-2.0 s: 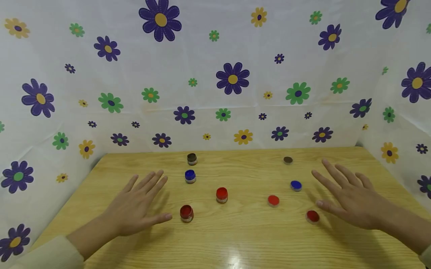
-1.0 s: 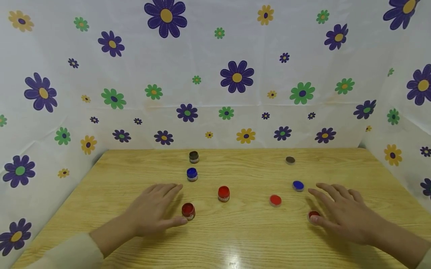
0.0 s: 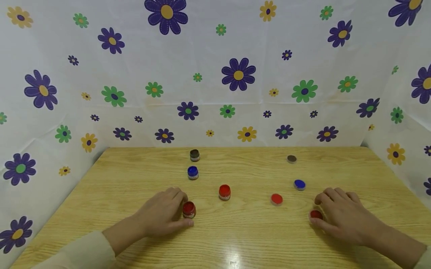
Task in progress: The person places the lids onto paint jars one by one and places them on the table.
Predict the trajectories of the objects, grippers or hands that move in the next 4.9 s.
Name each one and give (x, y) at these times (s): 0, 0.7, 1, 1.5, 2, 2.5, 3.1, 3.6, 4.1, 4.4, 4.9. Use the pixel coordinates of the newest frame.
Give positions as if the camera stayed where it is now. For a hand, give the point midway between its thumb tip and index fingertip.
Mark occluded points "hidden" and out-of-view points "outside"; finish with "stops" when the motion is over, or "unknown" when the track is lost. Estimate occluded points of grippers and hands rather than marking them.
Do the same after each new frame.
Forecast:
dark red paint jar: (189, 210) (189, 209) (190, 208) (193, 212) (201, 219) (207, 221) (217, 222) (228, 226) (236, 228) stops
dark red lid: (316, 215) (316, 215) (314, 212) (307, 209) (298, 212) (291, 214) (278, 214) (266, 217) (253, 220) (246, 223) (242, 226)
left hand: (186, 206) (185, 205) (186, 206) (189, 208) (196, 215) (202, 217) (211, 217) (220, 221) (226, 223) stops
right hand: (298, 208) (300, 212) (298, 208) (293, 207) (285, 209) (280, 210) (266, 209) (255, 213) (244, 216) (237, 219) (234, 222)

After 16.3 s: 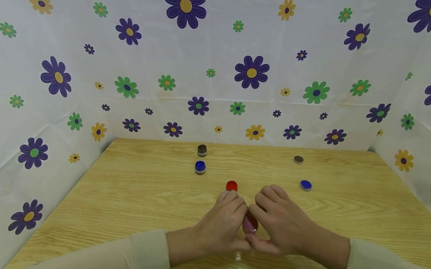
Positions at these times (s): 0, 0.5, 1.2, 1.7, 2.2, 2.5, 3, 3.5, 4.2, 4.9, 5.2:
dark red paint jar: hidden hidden hidden hidden hidden hidden hidden (231, 221) (203, 207) (178, 193) (169, 188)
dark red lid: (250, 224) (252, 224) (252, 227) (252, 226) (253, 225) (252, 228) (248, 225) (230, 215) (201, 202) (176, 189) (167, 184)
left hand: (243, 224) (242, 224) (240, 223) (243, 224) (243, 223) (243, 224) (240, 223) (224, 215) (198, 203) (174, 190) (165, 186)
right hand: (243, 222) (244, 220) (243, 223) (243, 219) (245, 220) (245, 222) (244, 223) (258, 210) (280, 195) (281, 193) (276, 193)

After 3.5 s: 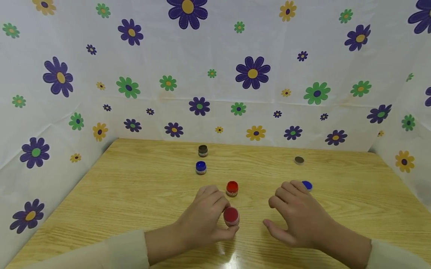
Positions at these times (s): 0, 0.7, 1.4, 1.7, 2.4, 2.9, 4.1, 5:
dark red paint jar: (232, 220) (204, 207) (179, 193) (170, 188) (149, 178) (141, 177) stops
dark red lid: (231, 214) (202, 202) (177, 189) (168, 184) (148, 174) (140, 173) stops
left hand: (225, 215) (199, 203) (175, 190) (166, 186) (146, 178) (138, 178) (141, 176) (169, 178)
right hand: (259, 210) (281, 195) (282, 193) (277, 193) (272, 193) (272, 194) (273, 197) (270, 200)

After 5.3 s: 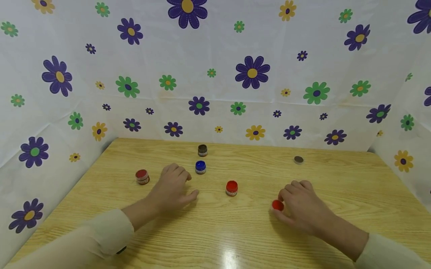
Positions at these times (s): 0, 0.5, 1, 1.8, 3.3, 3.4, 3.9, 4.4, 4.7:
bright red paint jar: (232, 188) (232, 188) (232, 188) (233, 190) (245, 223) (244, 224) (244, 226) stops
bright red lid: (277, 205) (275, 210) (273, 215) (273, 215) (255, 220) (254, 221) (251, 223) stops
left hand: (188, 183) (213, 187) (221, 188) (224, 191) (237, 221) (238, 221) stops
right hand: (266, 203) (264, 207) (262, 212) (262, 212) (247, 216) (245, 217) (242, 219) stops

